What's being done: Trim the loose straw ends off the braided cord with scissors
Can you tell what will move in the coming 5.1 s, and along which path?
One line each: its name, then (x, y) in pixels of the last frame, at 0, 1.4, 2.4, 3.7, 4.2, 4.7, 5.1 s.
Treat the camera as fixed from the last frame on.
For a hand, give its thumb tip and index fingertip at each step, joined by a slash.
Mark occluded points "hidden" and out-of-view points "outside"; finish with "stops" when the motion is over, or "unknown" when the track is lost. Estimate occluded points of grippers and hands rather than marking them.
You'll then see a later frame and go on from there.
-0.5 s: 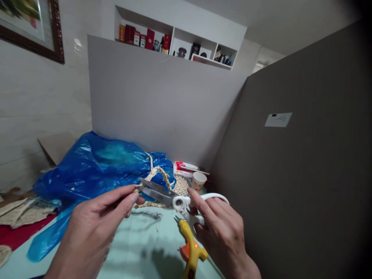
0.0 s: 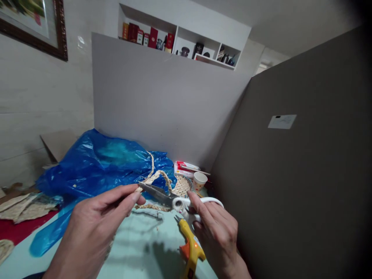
white-handled scissors: (179, 204) (177, 209) (188, 188) (198, 186) (187, 190) (193, 195) (192, 193)
braided straw cord: (141, 188) (144, 193) (165, 211) (171, 216) (165, 225) stops
left hand: (142, 191)/(138, 187) (154, 195)/(153, 187) (159, 210)/(154, 221) unknown
right hand: (200, 211)/(188, 195) (192, 215)/(185, 195) (178, 211)/(175, 199) (181, 204)/(185, 194) (171, 214)/(178, 200) (167, 233)/(181, 200) (170, 239)/(180, 202)

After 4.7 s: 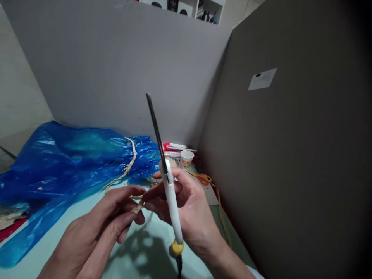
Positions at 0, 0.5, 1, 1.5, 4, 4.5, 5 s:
white-handled scissors: (167, 172) (166, 171) (157, 185) (161, 193) (162, 175) (167, 169) (165, 170)
braided straw cord: (138, 207) (140, 207) (126, 192) (117, 194) (148, 201) (145, 192) (142, 188)
left hand: (133, 211)/(136, 192) (128, 215)/(138, 208) (119, 188)/(121, 200) (120, 197)/(124, 199) (144, 203)/(147, 201) (143, 197)/(143, 205) (140, 189)/(141, 195)
right hand: (133, 219)/(156, 181) (135, 225)/(156, 183) (153, 219)/(157, 193) (190, 213)/(163, 189) (155, 195)/(163, 177) (156, 190)/(164, 175) (152, 195)/(163, 179)

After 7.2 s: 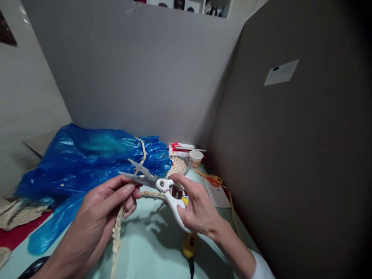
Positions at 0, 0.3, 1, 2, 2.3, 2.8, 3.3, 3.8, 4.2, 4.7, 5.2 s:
white-handled scissors: (163, 185) (167, 185) (168, 186) (176, 172) (177, 169) (165, 173) (178, 165) (171, 168) (182, 166) (166, 185) (168, 185)
braided straw cord: (129, 198) (130, 196) (133, 191) (138, 182) (143, 188) (147, 197) (153, 197) (157, 206) (151, 196) (133, 178) (133, 178)
right hand: (174, 202)/(168, 187) (185, 201)/(172, 183) (186, 190)/(175, 174) (187, 191)/(177, 179) (168, 192)/(171, 177) (152, 210)/(165, 179) (165, 195)/(178, 172) (159, 198)/(172, 176) (170, 186)/(177, 171) (189, 197)/(173, 182) (193, 194)/(175, 182)

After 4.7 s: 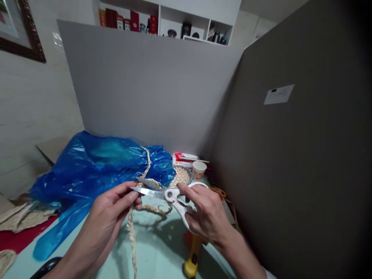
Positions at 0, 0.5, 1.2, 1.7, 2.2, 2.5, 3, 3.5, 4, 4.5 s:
white-handled scissors: (170, 195) (172, 195) (182, 188) (190, 177) (196, 171) (193, 173) (200, 174) (195, 176) (183, 181) (172, 196)
braided straw cord: (140, 186) (140, 186) (150, 190) (170, 209) (172, 213) (169, 211) (170, 208) (170, 210) (150, 188) (142, 184)
left hand: (146, 192)/(142, 186) (149, 192)/(144, 189) (149, 195)/(148, 195) (163, 226)/(170, 219) (171, 226)/(169, 220) (174, 220)/(168, 219) (169, 219)/(166, 215) (169, 220)/(170, 221) (151, 198)/(153, 199) (141, 195)/(144, 198)
right hand: (193, 210)/(177, 193) (197, 206)/(180, 192) (171, 200)/(175, 193) (174, 192)/(179, 184) (179, 196)/(187, 184) (177, 191)/(185, 180) (179, 194)/(184, 178) (175, 196)/(178, 182) (178, 199)/(181, 186) (189, 208)/(177, 187)

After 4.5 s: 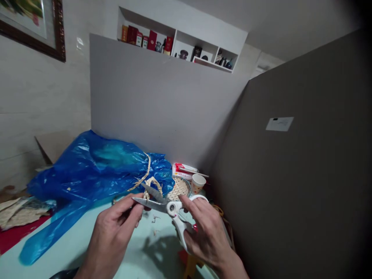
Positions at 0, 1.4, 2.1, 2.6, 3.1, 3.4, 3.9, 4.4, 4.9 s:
white-handled scissors: (173, 208) (189, 195) (185, 192) (195, 187) (196, 186) (196, 186) (200, 186) (196, 188) (189, 189)
braided straw cord: (146, 192) (153, 198) (166, 224) (170, 224) (167, 226) (167, 220) (165, 223) (168, 221) (168, 217)
left hand: (145, 203)/(146, 207) (155, 210)/(155, 212) (169, 240)/(166, 257) (166, 232)/(164, 222) (164, 230)/(158, 220) (167, 223)/(153, 213) (160, 217)/(157, 215) (169, 229)/(164, 228) (168, 223)/(166, 225)
right hand: (188, 223)/(178, 199) (177, 210)/(181, 199) (170, 221)/(176, 204) (173, 214)/(184, 196) (174, 213)/(184, 194) (173, 213)/(184, 196) (179, 204)/(187, 195) (175, 206)/(185, 196) (168, 214)/(181, 197)

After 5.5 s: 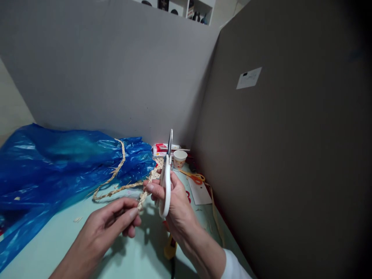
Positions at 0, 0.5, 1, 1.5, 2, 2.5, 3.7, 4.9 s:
white-handled scissors: (167, 164) (161, 168) (159, 168) (163, 168) (163, 167) (161, 173) (144, 189) (146, 190)
braided straw cord: (142, 198) (137, 198) (132, 203) (135, 200) (140, 203) (141, 202) (107, 178) (110, 185)
left hand: (142, 206)/(141, 213) (134, 203)/(133, 202) (134, 197)/(130, 207) (139, 203)/(135, 196) (142, 206)/(142, 209) (136, 200)/(140, 192) (114, 185)/(109, 180) (117, 190)/(111, 182)
right hand: (144, 186)/(159, 173) (134, 197)/(151, 178) (133, 198)/(150, 179) (137, 192)/(155, 176) (142, 188)/(158, 172) (140, 188)/(156, 178) (163, 200)/(149, 180) (165, 199)/(149, 183)

